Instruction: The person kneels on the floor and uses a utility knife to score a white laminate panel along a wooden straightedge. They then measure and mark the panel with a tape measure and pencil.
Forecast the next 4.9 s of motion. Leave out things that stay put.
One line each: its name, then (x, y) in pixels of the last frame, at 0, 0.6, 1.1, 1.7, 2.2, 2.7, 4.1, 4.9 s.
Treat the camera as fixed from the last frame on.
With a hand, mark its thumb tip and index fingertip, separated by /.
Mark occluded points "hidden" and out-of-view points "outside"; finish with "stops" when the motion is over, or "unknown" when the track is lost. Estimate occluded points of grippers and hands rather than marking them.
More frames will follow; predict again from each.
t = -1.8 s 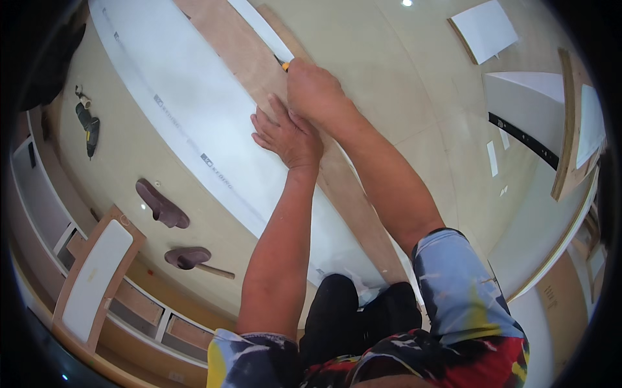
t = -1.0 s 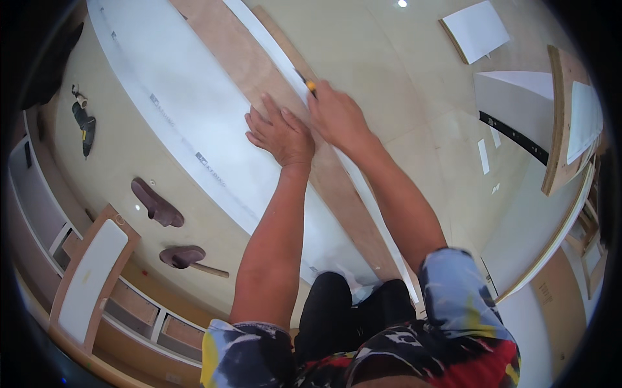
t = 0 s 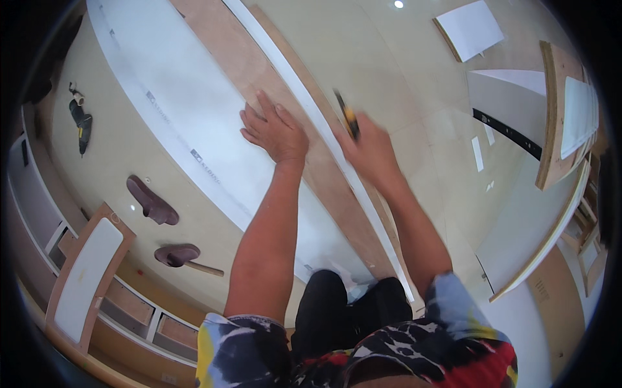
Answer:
yellow and black utility knife: (350, 118) (263, 25) (276, 22) (275, 13) (387, 135) (398, 188) (328, 139) (363, 170)
long narrow white laminate strip: (294, 82) (285, 66) (295, 68) (290, 60) (332, 141) stops
left hand: (280, 107)/(258, 94) (286, 109)/(263, 95) (289, 106)/(266, 91) (285, 109)/(263, 95) (269, 111)/(250, 98) (268, 104)/(251, 89) (332, 179)/(310, 167) (329, 180)/(310, 167)
right hand: (337, 129)/(354, 131) (244, 4)/outside outside outside (376, 135)/(380, 141) (392, 185)/(391, 190) (332, 150)/(336, 147) (362, 181)/(370, 179)

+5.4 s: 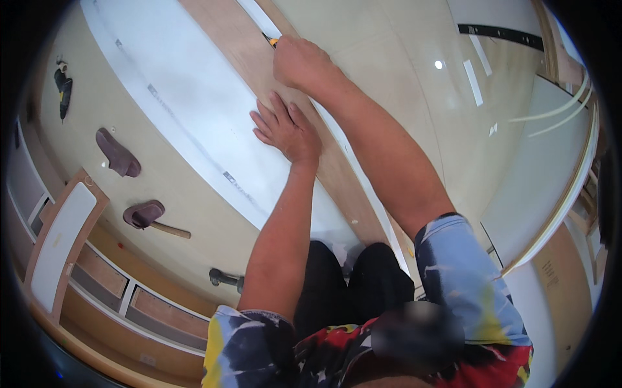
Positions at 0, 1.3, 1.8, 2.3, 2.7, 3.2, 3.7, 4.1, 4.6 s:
yellow and black utility knife: (274, 43) (303, 81) (336, 104) (312, 94) (364, 129) (309, 51) (402, 126) (416, 154) (423, 148)
long narrow white laminate strip: (262, 21) (262, 21) (262, 21) (262, 21) (262, 21) (284, 51) (293, 79) stops
left hand: (293, 107)/(272, 95) (293, 106)/(274, 93) (293, 112)/(272, 101) (294, 107)/(273, 95) (291, 111)/(268, 100) (292, 110)/(268, 99) (271, 114)/(250, 104) (267, 109)/(247, 101) (274, 100)/(252, 92)
right hand: (284, 59)/(291, 57) (309, 98)/(314, 93) (333, 118)/(344, 117) (311, 105)/(323, 105) (355, 144)/(365, 144) (294, 67)/(308, 64) (398, 141)/(413, 123) (413, 167)/(426, 153) (419, 162)/(431, 148)

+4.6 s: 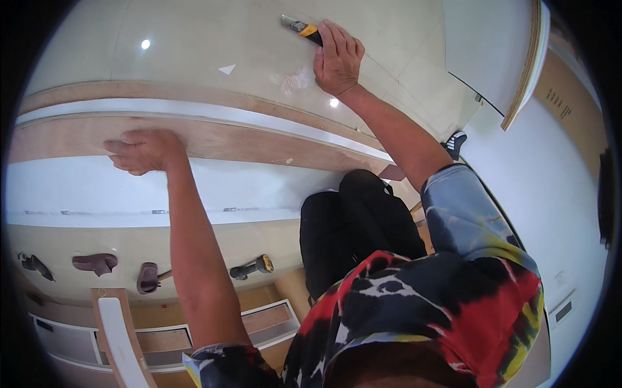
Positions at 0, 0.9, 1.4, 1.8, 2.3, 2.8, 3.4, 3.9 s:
yellow and black utility knife: (312, 33) (301, 28) (220, 82) (174, 106) (237, 111) (262, 117) (217, 108) (352, 145)
left hand: (123, 135)/(109, 143) (133, 131)/(118, 145) (190, 129)/(167, 138) (193, 126)/(169, 137) (191, 125)/(165, 133) stops
right hand: (320, 50)/(320, 27) (311, 44)/(310, 24) (230, 92)/(225, 74) (187, 116)/(195, 102) (251, 122)/(257, 110) (275, 131)/(278, 119) (234, 115)/(234, 105) (357, 152)/(363, 147)

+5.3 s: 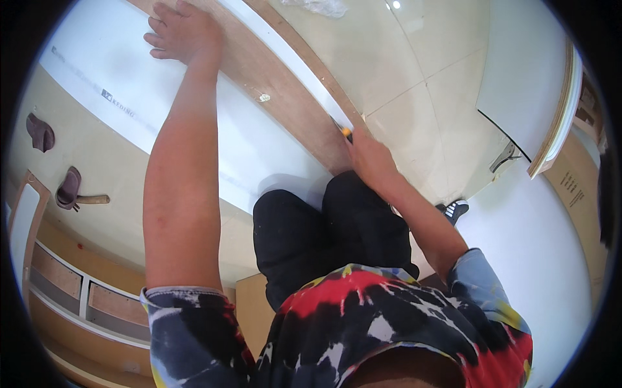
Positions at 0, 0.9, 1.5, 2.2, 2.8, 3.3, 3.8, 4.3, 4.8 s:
yellow and black utility knife: (347, 134) outside (336, 119) outside (273, 45) (367, 163) outside outside outside
long narrow white laminate strip: (248, 17) (248, 17) (248, 17) (248, 17) (248, 17) (248, 17) outside outside outside
left hand: (185, 3)/(165, 7) (190, 8)/(163, 10) (185, 7)/(163, 8) (187, 5)/(163, 8) (186, 5)/(163, 7) (183, 7)/(162, 9) (190, 12)/(165, 16) stops
right hand: (346, 140)/(357, 139) outside (341, 129)/(349, 129) (249, 10)/(260, 6) (282, 58)/(292, 56) (371, 170)/(378, 168) outside outside outside

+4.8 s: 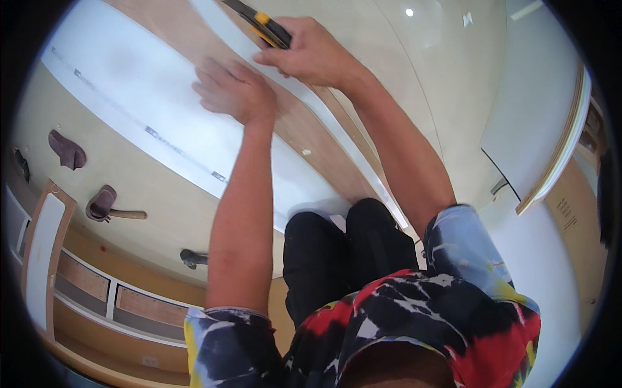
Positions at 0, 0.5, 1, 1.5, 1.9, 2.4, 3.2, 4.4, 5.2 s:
yellow and black utility knife: (270, 30) (358, 137) (327, 123) (367, 178) (371, 158) (341, 140) (328, 78) (332, 127) (331, 132)
long narrow white laminate strip: (227, 30) (267, 50) (267, 50) (267, 50) (267, 50) (267, 50) (271, 48) (351, 124) (351, 124)
left hand: (236, 63)/(207, 61) (283, 102)/(252, 95) (292, 115)/(263, 107) (292, 116)/(263, 107) (290, 116)/(261, 110) (294, 117)/(265, 109) (299, 117)/(270, 109) (295, 116)/(266, 108) (292, 117)/(263, 108)
right hand: (264, 56)/(280, 52) (354, 139)/(360, 136) (330, 131)/(333, 126) (367, 184)/(373, 181) (366, 166)/(370, 161) (344, 150)/(350, 145) (320, 87)/(329, 81) (333, 135)/(341, 131) (336, 141)/(340, 136)

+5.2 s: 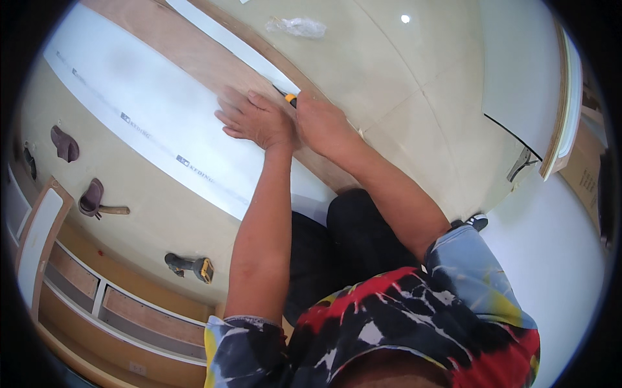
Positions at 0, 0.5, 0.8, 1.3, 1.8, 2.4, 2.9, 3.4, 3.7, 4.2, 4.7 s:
yellow and black utility knife: (292, 100) (353, 156) (351, 108) (339, 99) (413, 93) stops
long wooden straightedge plank: (173, 41) (173, 41) (173, 41) (173, 41) (173, 41) (173, 41) (231, 70) (246, 93) (308, 123) (266, 172) (219, 197)
yellow pencil: (392, 173) (392, 173) (392, 173) (392, 173) (392, 173) (393, 167) (391, 159) (390, 154) (396, 154) (443, 149) (456, 172)
left hand: (252, 91)/(225, 88) (255, 93)/(226, 91) (253, 92)/(224, 90) (245, 84)/(210, 90) (268, 82)/(215, 92) (266, 89)/(214, 97) (262, 81)/(208, 91) (263, 63)/(204, 78) (334, 116)/(279, 118) (293, 167)/(243, 167) (246, 195)/(214, 187)
right hand: (301, 112)/(307, 108) (361, 171)/(366, 168) (345, 122)/(351, 115) (332, 116)/(335, 109) (386, 155)/(394, 138) (406, 168)/(409, 161) (402, 163)/(405, 158) (403, 155)/(406, 151) (403, 153)/(407, 151) (442, 156)/(446, 155) (406, 206)/(411, 196)

